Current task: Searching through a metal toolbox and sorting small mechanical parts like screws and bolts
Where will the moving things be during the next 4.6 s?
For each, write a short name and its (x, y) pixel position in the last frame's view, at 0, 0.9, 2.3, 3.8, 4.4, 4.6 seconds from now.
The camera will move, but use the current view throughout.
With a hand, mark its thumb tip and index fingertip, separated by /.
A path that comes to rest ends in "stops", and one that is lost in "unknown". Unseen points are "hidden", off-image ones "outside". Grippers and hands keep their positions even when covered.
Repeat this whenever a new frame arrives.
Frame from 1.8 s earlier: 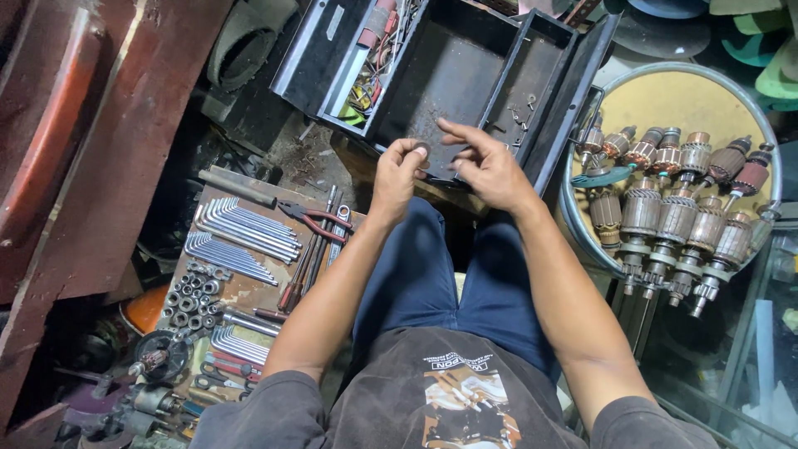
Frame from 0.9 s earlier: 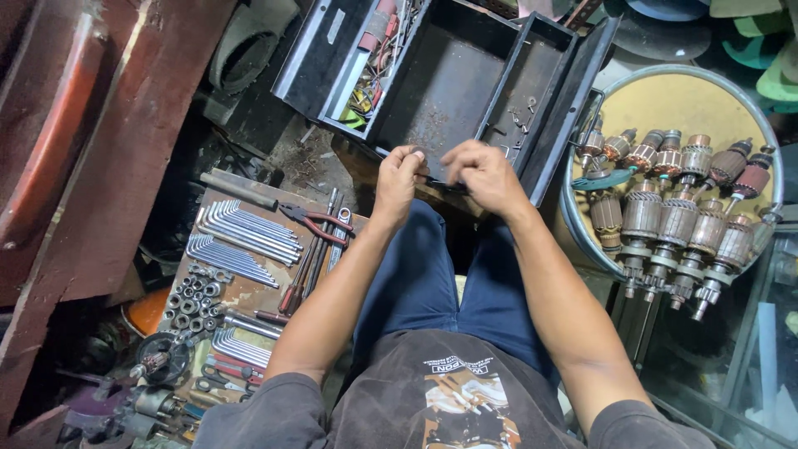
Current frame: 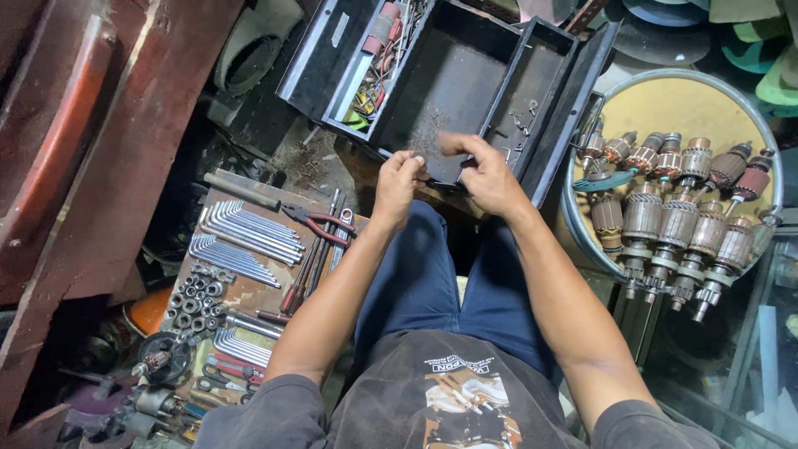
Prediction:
round metal nut: (420, 160) (370, 184) hidden hidden hidden hidden
left hand: (420, 160)/(422, 161) (370, 188)/(367, 182) (401, 181)/(398, 177) (493, 172)/(487, 170) (498, 169)/(492, 161) (497, 169)/(493, 159)
right hand: (470, 176)/(439, 158) (372, 203)/(362, 178) (431, 182)/(426, 166) (512, 151)/(509, 147) (512, 113)/(509, 111) (511, 108)/(508, 106)

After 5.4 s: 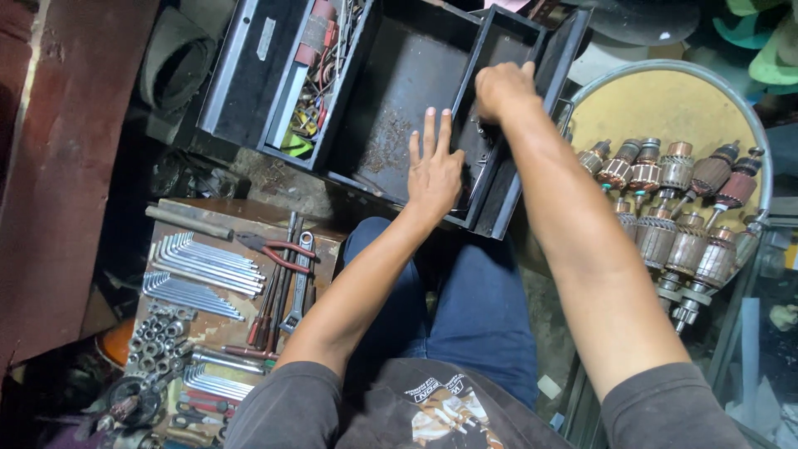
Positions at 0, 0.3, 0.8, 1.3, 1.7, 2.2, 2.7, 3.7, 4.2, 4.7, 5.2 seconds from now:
small silver screw: hidden hidden hidden hidden hidden hidden (470, 140) (353, 128) (319, 130) hidden hidden
left hand: (455, 165)/(451, 162) (450, 156)/(445, 151) (454, 156)/(450, 144) (324, 124)/(308, 108) (444, 173)/(447, 156) (462, 170)/(461, 157) (454, 159)/(456, 134) (354, 141)/(350, 123) (286, 142)/(275, 126) (387, 169)/(388, 157) (481, 150)/(482, 135)
right hand: (489, 104)/(490, 101) (489, 118)/(490, 112) (450, 108)/(442, 95) (357, 81)/(351, 63) (491, 119)/(487, 106) (484, 128)/(486, 132) (479, 147)/(474, 139) (358, 130)/(360, 111) (319, 132)/(322, 117) (466, 106)/(465, 98) (495, 101)/(501, 108)

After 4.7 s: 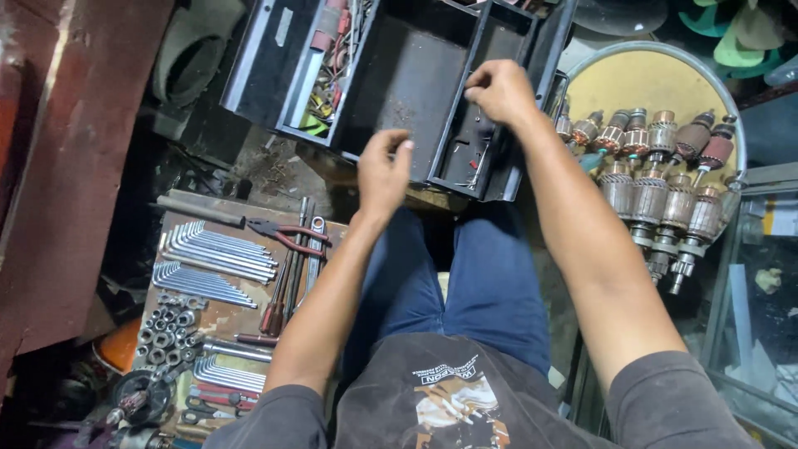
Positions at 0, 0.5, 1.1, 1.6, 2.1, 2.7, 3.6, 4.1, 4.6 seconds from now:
small metal washer: hidden hidden hidden (472, 113) (435, 124) (333, 83) hidden hidden hidden
left hand: (406, 147)/(406, 137) (487, 134)/(487, 121) (481, 132)/(478, 130) (459, 128)/(458, 124) (428, 131)/(429, 124) (321, 109)/(320, 106) (356, 115)/(352, 105) (476, 153)/(474, 148) (474, 156)/(470, 156)
right hand: (472, 94)/(470, 87) (494, 96)/(498, 103) (492, 92)/(489, 101) (478, 114)/(482, 107) (441, 124)/(449, 112) (335, 87)/(344, 79) (477, 76)/(474, 67) (481, 128)/(482, 124) (482, 136)/(481, 129)

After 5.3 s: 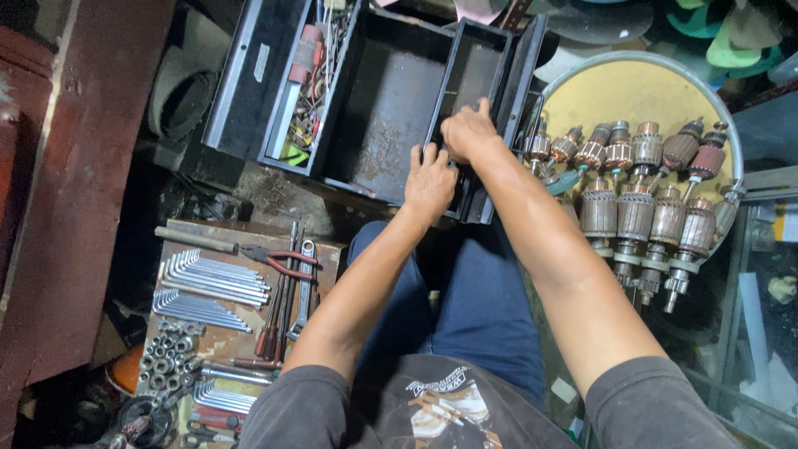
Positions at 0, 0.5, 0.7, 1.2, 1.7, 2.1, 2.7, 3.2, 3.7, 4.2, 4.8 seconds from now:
tiny dark screw: hidden hidden (449, 117) (385, 131) (307, 118) hidden hidden hidden hidden hidden hidden
thin piece of wire: hidden hidden hidden hidden hidden hidden hidden hidden (407, 135) (382, 173) (375, 235)
left hand: (450, 176)/(449, 174) (454, 174)/(455, 173) (455, 174)/(455, 170) (350, 136)/(352, 127) (284, 147)/(270, 137) (289, 150)/(281, 140) (426, 172)/(418, 159) (424, 174)/(418, 161) (412, 161)/(409, 158) (379, 188)/(376, 189) (364, 246)/(359, 248)
right hand: (453, 139)/(453, 141) (457, 127)/(457, 124) (455, 117)/(456, 114) (387, 129)/(386, 123) (307, 116)/(306, 113) (328, 101)/(323, 92) (455, 129)/(456, 128) (443, 143)/(451, 129) (418, 139)/(412, 138) (385, 166)/(385, 155) (388, 236)/(390, 198)

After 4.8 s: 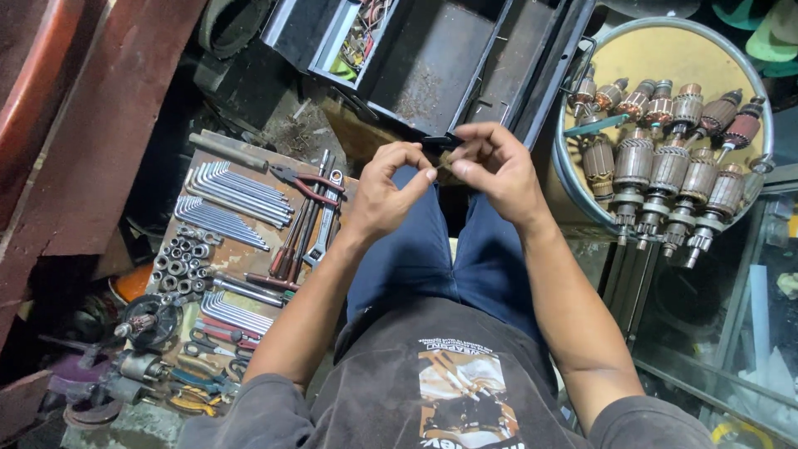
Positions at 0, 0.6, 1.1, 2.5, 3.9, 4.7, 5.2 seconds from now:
thin piece of wire: (443, 166) (459, 208) (472, 207) (481, 204) (431, 157) (357, 55) hidden
left hand: (433, 174)/(427, 175) (452, 209)/(452, 203) (466, 210)/(463, 207) (476, 208)/(473, 210) (415, 168)/(413, 163) (343, 86)/(340, 83) (386, 125)/(382, 113)
right hand: (455, 169)/(460, 134) (466, 210)/(470, 207) (481, 207)/(480, 205) (488, 200)/(487, 199) (452, 157)/(449, 152) (366, 57)/(361, 53) (448, 59)/(441, 49)

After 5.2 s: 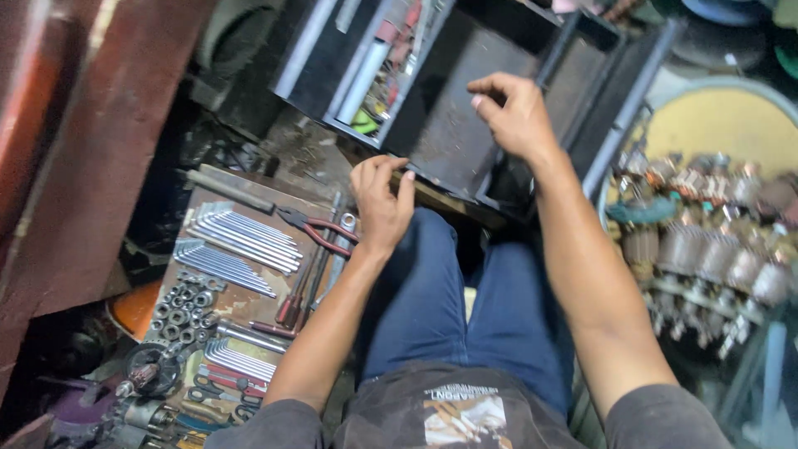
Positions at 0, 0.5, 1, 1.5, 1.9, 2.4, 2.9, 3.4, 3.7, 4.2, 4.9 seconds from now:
small red wire connector: (532, 203) (532, 203) (532, 203) hidden hidden hidden hidden (505, 172) (453, 152) (381, 119) hidden
left hand: (410, 177)/(405, 163) (503, 195)/(491, 183) (499, 190)/(491, 182) (500, 195)/(494, 188) (495, 197)/(494, 188) (493, 199)/(492, 192) (491, 201)/(491, 194) (502, 185)/(492, 154) (450, 158)/(451, 145) (373, 133)/(359, 111) (373, 135)/(371, 126)
right hand: (481, 103)/(473, 90) (523, 166)/(525, 160) (519, 158)/(523, 155) (516, 175)/(511, 177) (514, 163)/(511, 168) (503, 174)/(507, 167) (500, 171)/(502, 170) (505, 165)/(502, 157) (459, 143)/(457, 133) (387, 115)/(386, 102) (396, 116)/(395, 107)

